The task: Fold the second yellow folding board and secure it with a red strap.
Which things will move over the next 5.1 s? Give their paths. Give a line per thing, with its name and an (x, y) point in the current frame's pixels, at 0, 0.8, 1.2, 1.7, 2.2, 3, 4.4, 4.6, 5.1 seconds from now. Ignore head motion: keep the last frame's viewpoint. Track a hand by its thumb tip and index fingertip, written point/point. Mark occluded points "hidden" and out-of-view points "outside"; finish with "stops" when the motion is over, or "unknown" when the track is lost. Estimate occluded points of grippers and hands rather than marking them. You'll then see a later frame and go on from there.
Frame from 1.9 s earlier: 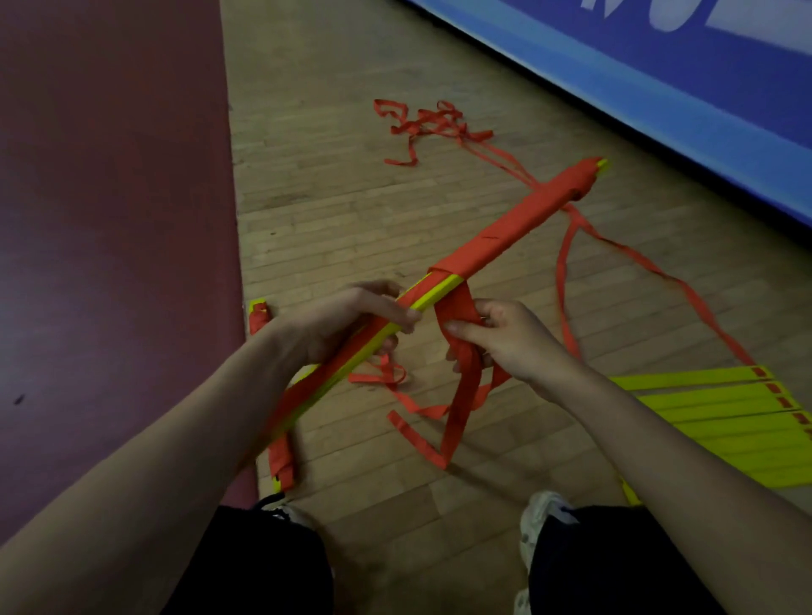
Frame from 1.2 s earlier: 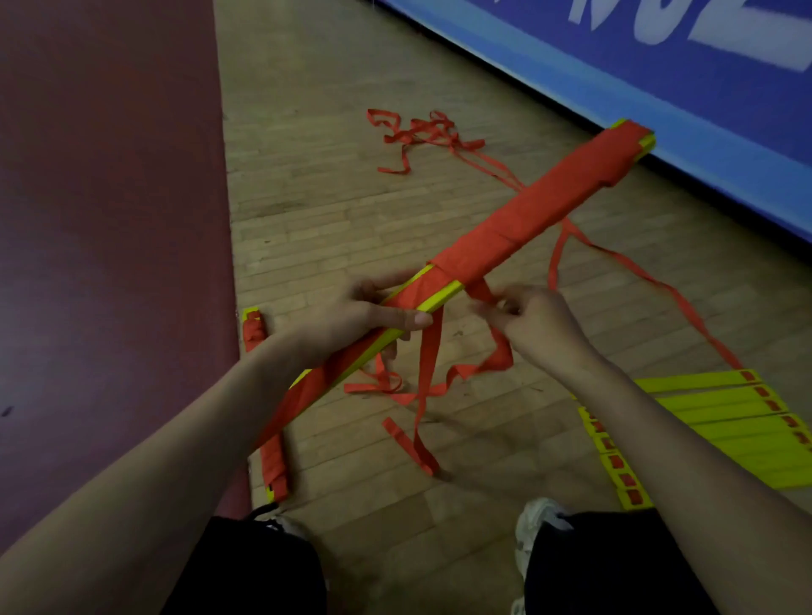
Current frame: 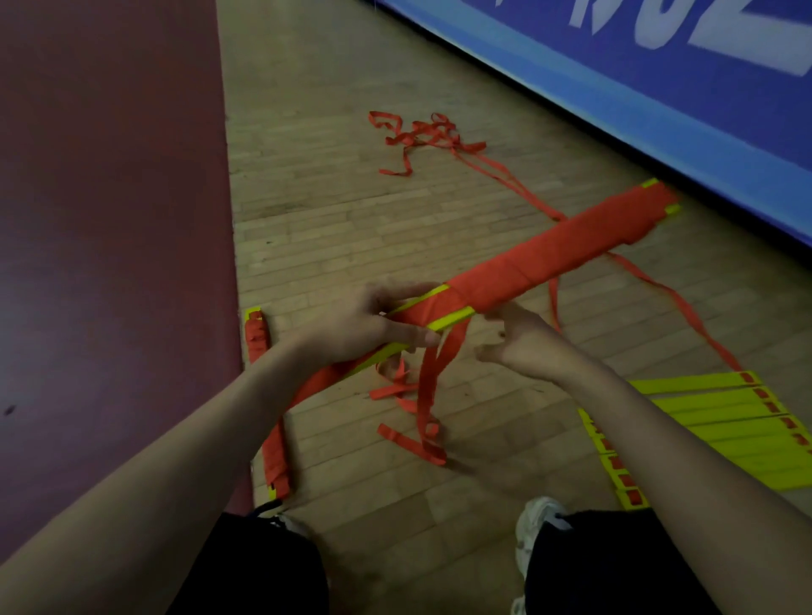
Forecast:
yellow folding board: (457, 298) (470, 305) (434, 290) (427, 292) (447, 313) (438, 283) (452, 294) (459, 291) (457, 268)
red strap: (444, 349) (463, 350) (464, 331) (462, 342) (478, 363) (486, 335) (473, 347) (479, 340) (499, 325)
left hand: (436, 342)/(450, 285) (441, 344)/(468, 288) (429, 317)/(433, 289) (429, 328)/(415, 307) (434, 346)/(445, 303) (424, 337)/(422, 331) (425, 317)/(422, 291) (443, 323)/(429, 308) (428, 329)/(433, 334)
right hand: (469, 352)/(472, 306) (448, 321)/(441, 317) (440, 321)/(436, 333) (436, 301)/(451, 338) (443, 290)/(445, 333) (454, 286)/(450, 305) (441, 277)/(465, 323) (449, 271)/(458, 307) (459, 263)/(462, 280)

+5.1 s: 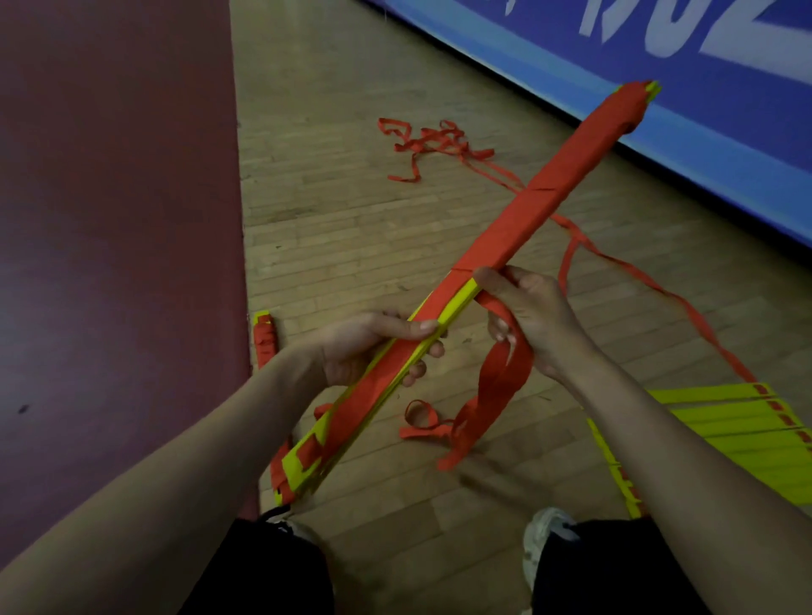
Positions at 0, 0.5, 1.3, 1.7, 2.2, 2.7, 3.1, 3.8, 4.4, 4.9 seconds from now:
yellow folding board: (469, 276) (441, 261) (482, 286) (490, 240) (479, 245) (464, 257) (491, 284) (466, 285) (486, 248) (463, 243)
red strap: (511, 334) (488, 327) (493, 352) (503, 343) (505, 326) (495, 321) (491, 334) (496, 356) (508, 330) (498, 315)
left hand: (440, 337)/(445, 342) (416, 288)/(431, 315) (459, 323)/(457, 323) (469, 332)/(460, 330) (426, 280)/(446, 341) (426, 289)/(442, 338) (455, 317)/(451, 346) (474, 338)/(464, 346) (435, 292)/(470, 337) (422, 285)/(438, 325)
right hand: (471, 272)/(474, 288) (452, 310)/(455, 312) (457, 293)/(475, 322) (469, 278)/(475, 291) (474, 287)/(480, 290) (469, 313)/(477, 321) (467, 297)/(477, 328) (462, 300)/(468, 316) (486, 273)/(480, 293) (476, 304)/(479, 318)

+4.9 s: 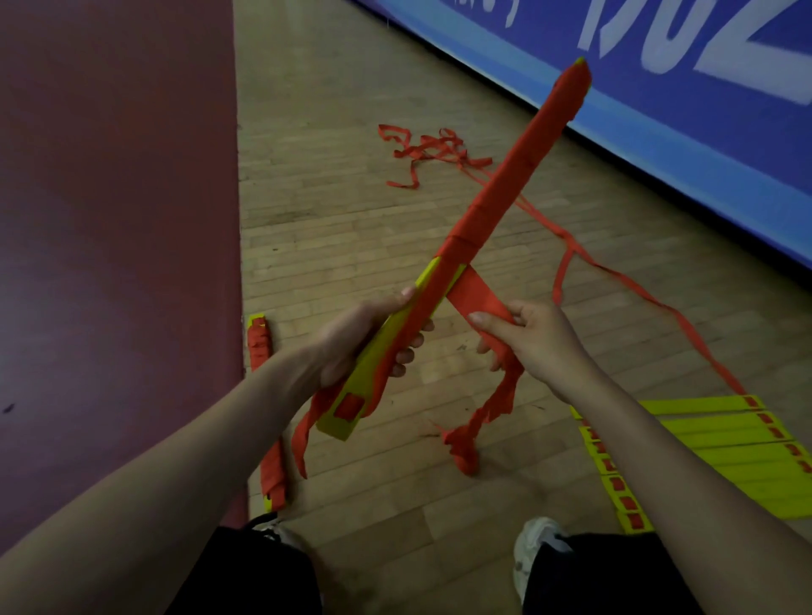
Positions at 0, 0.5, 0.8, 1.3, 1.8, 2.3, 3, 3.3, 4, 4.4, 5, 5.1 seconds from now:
yellow folding board: (459, 251) (470, 256) (484, 274) (484, 251) (479, 254) (455, 254) (480, 264) (494, 265) (482, 261) (484, 246) (487, 255) (493, 249)
red strap: (492, 323) (489, 327) (492, 357) (494, 357) (500, 351) (493, 334) (497, 331) (496, 340) (503, 346) (510, 338) (497, 347) (498, 347)
left hand: (417, 292)/(433, 333) (433, 308)/(430, 327) (454, 337)/(422, 339) (468, 342)/(448, 329) (445, 326)/(460, 347) (407, 281)/(438, 333) (438, 323)/(437, 342) (457, 338)/(449, 345) (462, 353)/(459, 340) (448, 336)/(466, 318) (439, 310)/(449, 323) (441, 314)/(446, 325)
right hand: (471, 312)/(474, 326) (467, 320)/(476, 338) (462, 306)/(475, 342) (455, 306)/(455, 319) (463, 295)/(465, 305) (464, 313)/(470, 323) (465, 310)/(474, 331) (465, 303)/(474, 334) (467, 305)/(473, 321) (472, 295)/(474, 309) (464, 308)/(488, 344) (466, 305)/(488, 344)

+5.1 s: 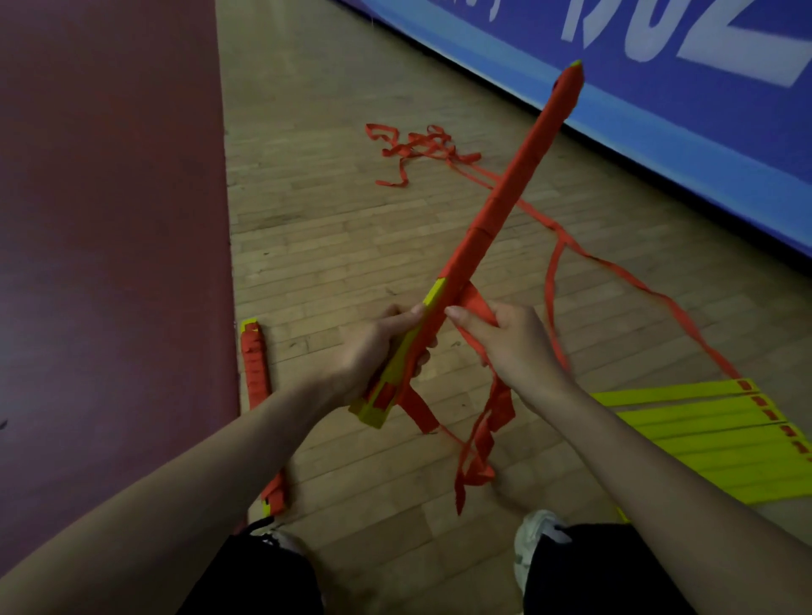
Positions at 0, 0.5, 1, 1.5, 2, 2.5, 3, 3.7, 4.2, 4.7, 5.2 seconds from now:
yellow folding board: (475, 245) (505, 206) (490, 206) (476, 222) (513, 219) (518, 198) (504, 223) (536, 223) (522, 230) (528, 222) (512, 217)
red strap: (483, 342) (489, 354) (491, 337) (482, 333) (480, 352) (503, 349) (492, 347) (490, 371) (506, 362) (507, 365) (496, 372)
left hand: (426, 312)/(432, 323) (453, 341)/(460, 349) (436, 308)/(452, 317) (419, 300)/(438, 321) (456, 334)/(446, 322) (440, 313)/(465, 340) (428, 290)/(461, 339) (455, 328)/(448, 331) (411, 361)/(416, 353) (395, 301)/(409, 290) (408, 290)/(380, 281)
right hand: (450, 302)/(473, 340) (453, 287)/(454, 312) (453, 292)/(457, 311) (446, 301)/(459, 326) (463, 280)/(471, 339) (460, 281)/(458, 296) (457, 288)/(453, 303) (448, 292)/(462, 339) (461, 287)/(471, 311) (461, 294)/(469, 317) (449, 300)/(457, 331)

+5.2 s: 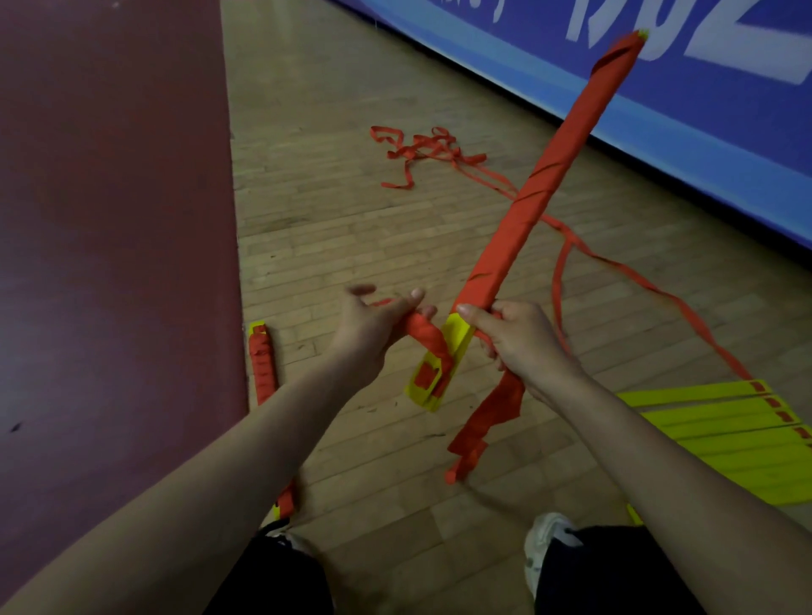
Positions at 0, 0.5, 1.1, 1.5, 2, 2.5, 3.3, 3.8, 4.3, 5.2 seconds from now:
yellow folding board: (523, 218) (561, 193) (537, 192) (534, 210) (531, 205) (516, 204) (537, 217) (506, 208) (568, 194) (560, 187)
red strap: (507, 374) (511, 375) (512, 376) (507, 368) (508, 362) (489, 347) (489, 355) (479, 337) (488, 349) (474, 336)
left hand: (418, 292)/(390, 283) (430, 323)/(429, 314) (444, 317)/(445, 300) (443, 307)/(443, 313) (441, 290)/(468, 347) (430, 281)/(445, 321) (458, 328)/(462, 329) (449, 336)/(439, 312) (456, 346)/(447, 288) (432, 313)/(442, 305)
right hand: (460, 302)/(467, 334) (480, 294)/(490, 328) (469, 299)/(481, 332) (467, 288)/(478, 318) (467, 286)/(470, 314) (464, 299)/(459, 328) (455, 293)/(455, 324) (447, 315)/(445, 318) (453, 293)/(459, 331) (443, 335)/(444, 328)

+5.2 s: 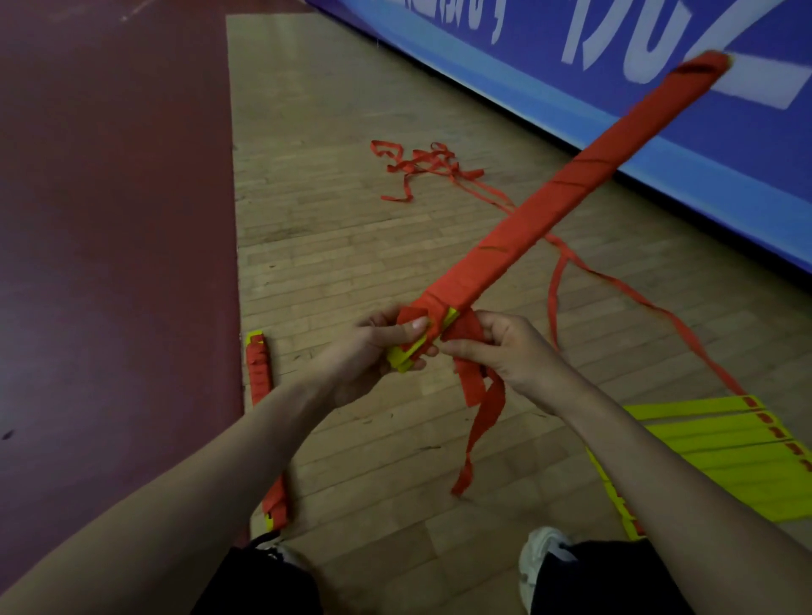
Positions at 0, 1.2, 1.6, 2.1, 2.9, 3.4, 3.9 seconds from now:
yellow folding board: (552, 207) (572, 261) (579, 231) (592, 253) (529, 149) (545, 163) (546, 175)
red strap: (469, 349) (490, 372) (505, 385) (505, 385) (474, 314) (469, 341) (476, 334)
left hand: (428, 326)/(438, 318) (439, 355)/(450, 326) (439, 342)/(437, 333) (464, 342)/(442, 323) (413, 298)/(422, 303) (426, 300)/(444, 297) (428, 303)/(445, 306)
right hand: (439, 348)/(440, 340) (452, 308)/(456, 362) (454, 325)/(452, 340) (446, 321)/(448, 351) (472, 304)/(475, 317) (456, 321)/(458, 323) (459, 335)/(473, 334)

